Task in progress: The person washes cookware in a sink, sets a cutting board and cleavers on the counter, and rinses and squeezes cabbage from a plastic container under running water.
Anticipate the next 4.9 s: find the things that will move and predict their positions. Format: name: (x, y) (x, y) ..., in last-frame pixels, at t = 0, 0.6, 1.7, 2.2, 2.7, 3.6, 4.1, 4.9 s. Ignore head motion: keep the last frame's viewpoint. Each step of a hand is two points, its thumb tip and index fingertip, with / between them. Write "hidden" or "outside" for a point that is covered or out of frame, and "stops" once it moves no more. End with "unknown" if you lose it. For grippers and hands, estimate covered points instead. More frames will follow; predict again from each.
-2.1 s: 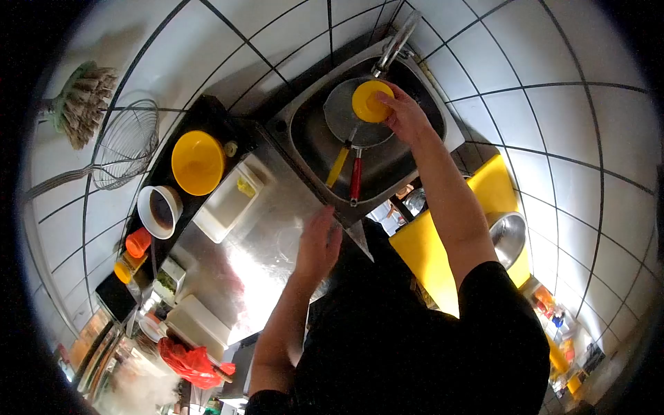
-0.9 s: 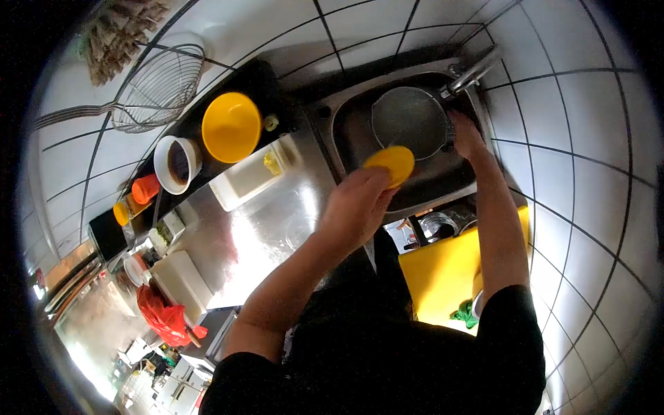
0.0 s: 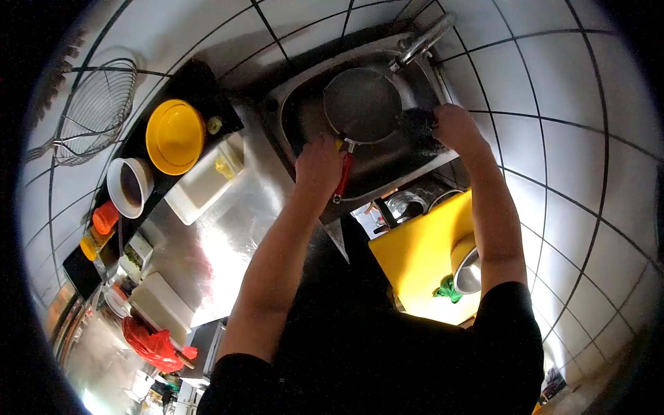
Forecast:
red-handled metal saucepan: (362, 105) (362, 105) (362, 105) (362, 105) (365, 108) (373, 105) (376, 119) (377, 121)
yellow-handled metal ladle: (341, 138) (346, 130) (343, 129) (311, 141) (334, 150) (335, 143) (329, 110) (330, 115)
steel wool scrubber: (417, 123) (368, 91) (371, 95) (373, 88) (346, 103) (359, 125) (381, 97) (360, 105)
left hand: (341, 153)/(329, 145) (348, 154)/(349, 168) (332, 164)/(332, 176) (321, 184)/(314, 172) (354, 165)/(338, 167) (356, 162)/(341, 163) (332, 158)/(315, 156) (331, 158)/(315, 155)
right hand: (440, 131)/(441, 121) (350, 90)/(362, 99) (367, 107)/(369, 93) (375, 102)/(368, 78) (335, 89)/(330, 93) (348, 133)/(346, 131) (370, 122)/(368, 118) (346, 119)/(348, 97)

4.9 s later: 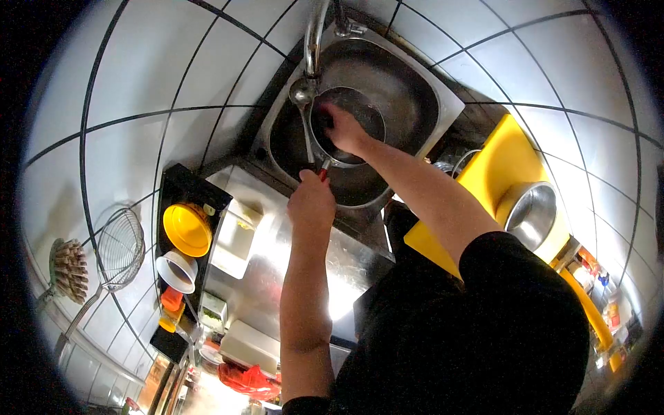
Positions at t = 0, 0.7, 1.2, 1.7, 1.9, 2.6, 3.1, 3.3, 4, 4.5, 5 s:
red-handled metal saucepan: (348, 126) (348, 127) (347, 128) (347, 127) (347, 129) (330, 128) (313, 108) (321, 109) (313, 128) (322, 129) (320, 137)
yellow-handled metal ladle: (307, 140) (311, 141) (307, 142) (310, 141) (313, 152) (304, 166) (289, 162) (290, 163) (292, 159) (289, 166) (288, 169)
steel wool scrubber: (326, 118) (356, 116) (345, 136) (361, 126) (337, 143) (356, 42) (357, 144) (349, 143) (306, 140) (343, 109) (330, 102)
left hand: (325, 181)/(310, 184) (330, 181)/(312, 185) (329, 184)/(313, 188) (332, 180)/(315, 185) (342, 187)/(328, 190) (349, 209)/(343, 206) (338, 192)/(335, 194) (338, 195)/(334, 198) (328, 203)/(324, 201) (329, 204)/(325, 205) (326, 207)/(323, 209)
right hand: (330, 131)/(321, 110) (361, 130)/(354, 121) (355, 143)/(340, 135) (363, 134)/(361, 127) (322, 134)/(321, 138) (359, 56)/(354, 26) (356, 122)/(342, 129) (344, 118)/(324, 126) (302, 150)/(292, 129) (345, 88)/(334, 92) (320, 127)/(310, 121)

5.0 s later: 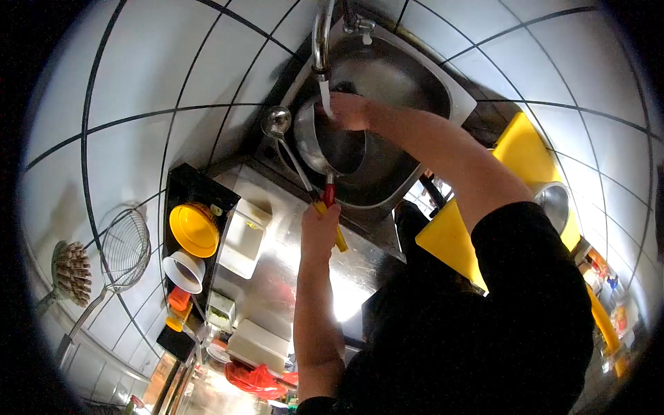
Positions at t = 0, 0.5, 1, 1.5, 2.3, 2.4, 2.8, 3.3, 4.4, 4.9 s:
red-handled metal saucepan: (330, 135) (324, 126) (327, 121) (329, 118) (316, 127) (307, 131) (298, 142) (292, 148) (295, 139) (307, 142)
yellow-handled metal ladle: (298, 168) (293, 167) (291, 168) (299, 167) (287, 171) (279, 172) (269, 198) (266, 208) (267, 198) (275, 189)
steel wool scrubber: (340, 100) (330, 133) (310, 122) (343, 137) (385, 40) (387, 58) (407, 106) stops
left hand: (337, 206)/(333, 209) (334, 197)/(330, 199) (334, 209)/(330, 213) (344, 201)/(340, 199) (327, 220)/(319, 216) (322, 224)/(314, 221) (317, 240)/(310, 232) (315, 248)/(303, 233) (321, 243)/(313, 238) (326, 245)/(317, 240)
right hand: (330, 125)/(320, 119) (322, 119)/(318, 123) (301, 133)/(293, 119) (329, 115)/(329, 120) (396, 14)/(378, 18) (386, 37)/(381, 33) (361, 127)/(360, 117) (357, 126)/(357, 118) (359, 137)/(348, 111) (368, 133)/(358, 101)

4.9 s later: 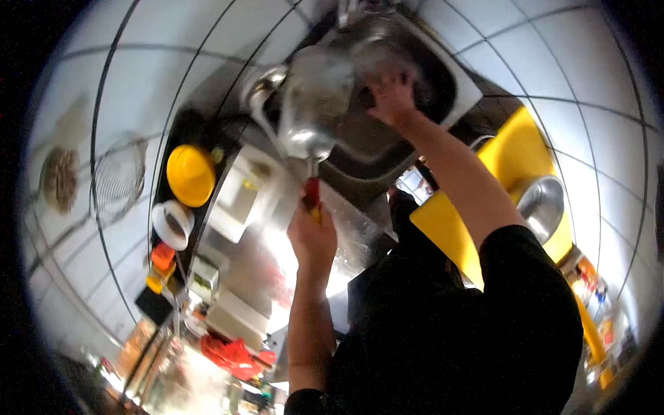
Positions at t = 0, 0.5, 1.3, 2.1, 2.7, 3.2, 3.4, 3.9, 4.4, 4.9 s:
red-handled metal saucepan: (315, 102) (347, 130) (348, 214) (392, 296) (419, 299) (468, 293) (474, 287) hidden hidden hidden
yellow-handled metal ladle: (278, 143) (336, 152) (298, 262) (325, 320) (376, 320) (439, 300) (448, 292) (468, 292) hidden hidden
left hand: (321, 204)/(312, 200) (331, 216)/(313, 190) (346, 293)/(344, 294) (351, 337)/(348, 331) (390, 341)/(389, 324) (444, 319)/(445, 307) (451, 310)/(451, 302) (466, 298)/(465, 285) (360, 312)/(360, 301) (338, 311)/(337, 298)
right hand: (374, 108)/(368, 78) (403, 103)/(398, 74) (389, 265)/(395, 251) (438, 293)/(433, 294) (488, 251)/(486, 246) (477, 285)/(470, 274) (483, 288)/(470, 272) (484, 284)/(476, 270) (460, 288)/(458, 283) (527, 237)/(524, 234)

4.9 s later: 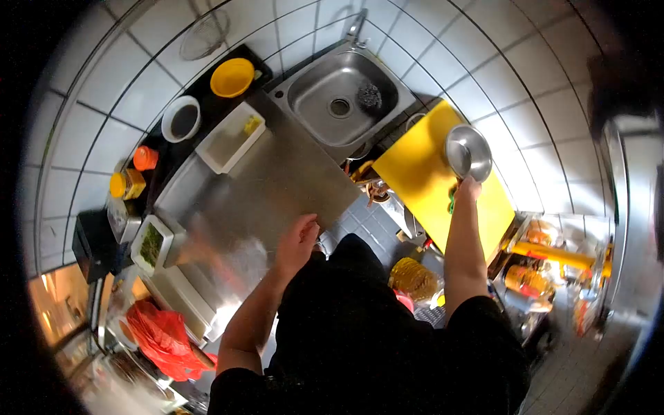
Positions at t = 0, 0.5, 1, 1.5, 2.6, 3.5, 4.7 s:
stainless steel mixing bowl: (468, 154) (327, 101) (328, 91) (337, 91) (328, 87) (331, 68) (355, 104)
left hand: (315, 230)/(314, 220) (323, 115)/(315, 111) (314, 101)/(302, 97) (326, 54)/(334, 58) (318, 99)/(307, 102) (323, 92)/(321, 88) (310, 244)/(297, 223)
right hand: (467, 173)/(464, 175) (354, 114)/(354, 110) (359, 51)/(363, 46) (334, 58)/(328, 61) (349, 93)/(353, 90) (396, 39)/(389, 41) (387, 71)/(379, 72)

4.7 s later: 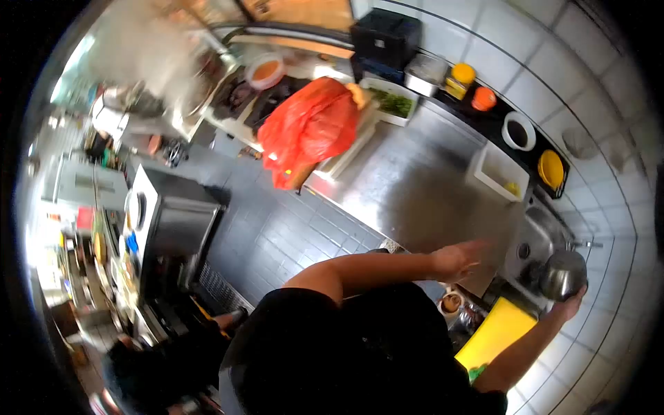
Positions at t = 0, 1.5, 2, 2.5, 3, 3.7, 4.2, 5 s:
stainless steel mixing bowl: (562, 275) (176, 286) (142, 265) (109, 234) (95, 254) (108, 274) (99, 269) hidden
left hand: (467, 276)/(485, 262) (186, 296)/(188, 294) (150, 271)/(152, 271) (115, 240)/(116, 239) (98, 257)/(99, 256) (107, 274)/(109, 275) (102, 266)/(103, 268) (126, 171)/(131, 165)
right hand: (580, 286)/(575, 280) (276, 254)/(281, 249) (221, 196)/(227, 193) (182, 175)/(184, 175) (164, 197)/(167, 196) (147, 200)/(150, 198) (175, 225)/(179, 223) (223, 266)/(230, 271)

